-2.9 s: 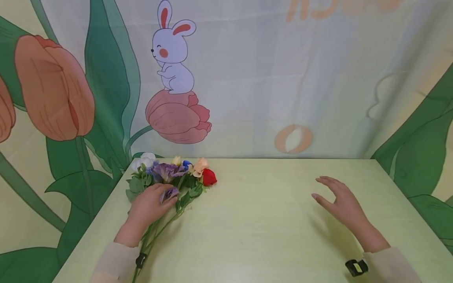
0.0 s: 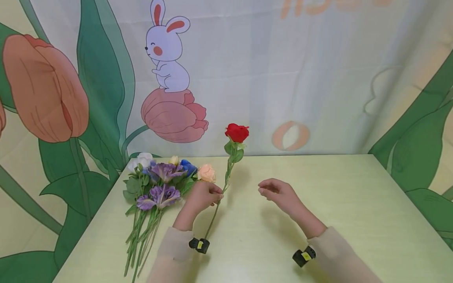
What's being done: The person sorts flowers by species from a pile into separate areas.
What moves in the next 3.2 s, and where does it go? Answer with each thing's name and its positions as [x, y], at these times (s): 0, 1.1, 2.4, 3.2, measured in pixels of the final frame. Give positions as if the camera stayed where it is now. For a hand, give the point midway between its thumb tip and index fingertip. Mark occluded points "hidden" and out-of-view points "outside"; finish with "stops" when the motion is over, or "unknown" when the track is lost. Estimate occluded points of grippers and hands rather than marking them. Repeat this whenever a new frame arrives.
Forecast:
red rose: [237, 135] [238, 115] [252, 111] [298, 119]
left hand: [223, 191] [243, 176] [223, 176] [182, 190]
right hand: [257, 184] [242, 182] [265, 177] [310, 182]

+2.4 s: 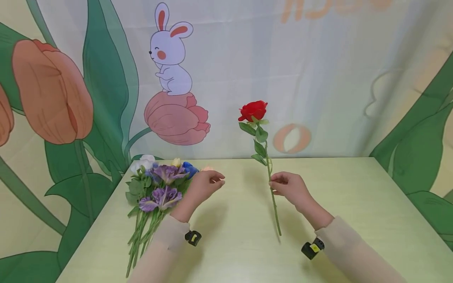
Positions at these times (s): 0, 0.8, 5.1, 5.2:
red rose: [253, 113] [299, 121] [367, 164] [368, 164]
purple iris: [168, 173] [168, 173] [162, 145] [165, 141]
left hand: [225, 178] [184, 191] [165, 194] [169, 191]
right hand: [267, 179] [311, 184] [354, 183] [345, 179]

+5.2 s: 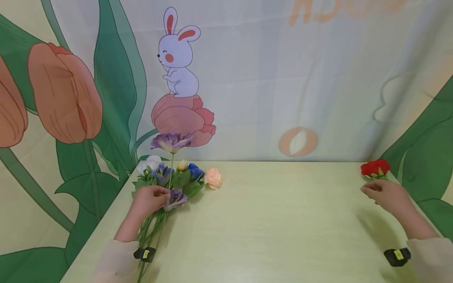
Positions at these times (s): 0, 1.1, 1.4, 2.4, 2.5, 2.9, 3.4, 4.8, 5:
purple iris: [171, 142] [216, 130] [225, 129] [234, 132] [236, 132] [239, 130] [278, 139] [316, 165] [316, 167]
left hand: [174, 191] [217, 183] [226, 183] [239, 184] [240, 183] [231, 185] [190, 198] unknown
right hand: [352, 184] [270, 185] [257, 187] [238, 191] [239, 191] [254, 187] [291, 194] [332, 211] [332, 212]

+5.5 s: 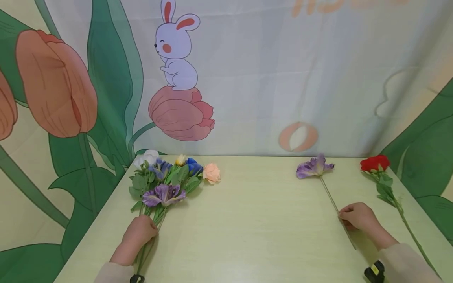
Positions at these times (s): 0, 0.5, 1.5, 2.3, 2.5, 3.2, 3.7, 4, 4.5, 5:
purple iris: [164, 195] [164, 193] [178, 168] [230, 149] [238, 149] [250, 148] [265, 146] [285, 156] [310, 167] [318, 173]
left hand: [161, 226] [162, 225] [179, 202] [226, 184] [235, 184] [250, 182] [245, 177] [213, 180] [178, 190] [156, 196]
right hand: [330, 209] [331, 211] [322, 187] [266, 187] [256, 188] [249, 187] [264, 183] [287, 192] [309, 200] [318, 207]

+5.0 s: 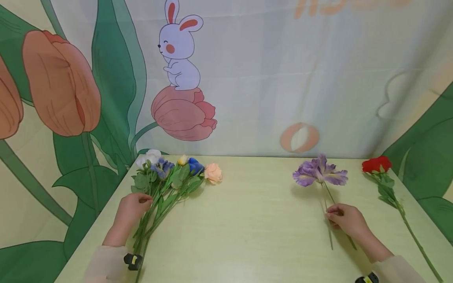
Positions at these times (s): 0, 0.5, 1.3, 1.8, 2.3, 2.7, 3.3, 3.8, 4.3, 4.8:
blue iris: [163, 168] [163, 168] [163, 168] [163, 168] [162, 163] [158, 151] [181, 139] [212, 139] [234, 144] [240, 145]
left hand: [158, 195] [156, 195] [154, 195] [155, 196] [152, 191] [154, 183] [186, 174] [215, 176] [236, 180] [242, 181]
right hand: [319, 207] [321, 211] [322, 214] [324, 213] [325, 208] [321, 197] [293, 185] [263, 185] [240, 193] [243, 195]

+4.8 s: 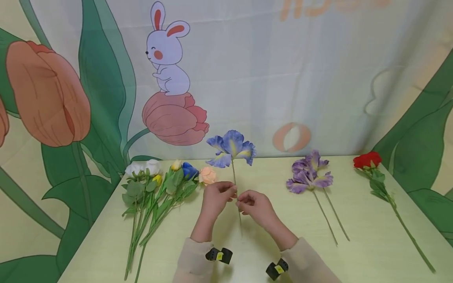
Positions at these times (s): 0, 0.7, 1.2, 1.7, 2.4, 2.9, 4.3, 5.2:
blue iris: [231, 148] [275, 141] [306, 146] [309, 159] [311, 166] [307, 166] stops
peach rose: [207, 175] [207, 175] [207, 175] [207, 175] [207, 175] [206, 176] [222, 121] [247, 114]
left hand: [236, 183] [212, 184] [176, 192] [165, 205] [166, 213] [162, 213] [200, 184] [232, 182]
right hand: [237, 197] [278, 190] [306, 191] [314, 199] [316, 206] [315, 205] [274, 177] [236, 177]

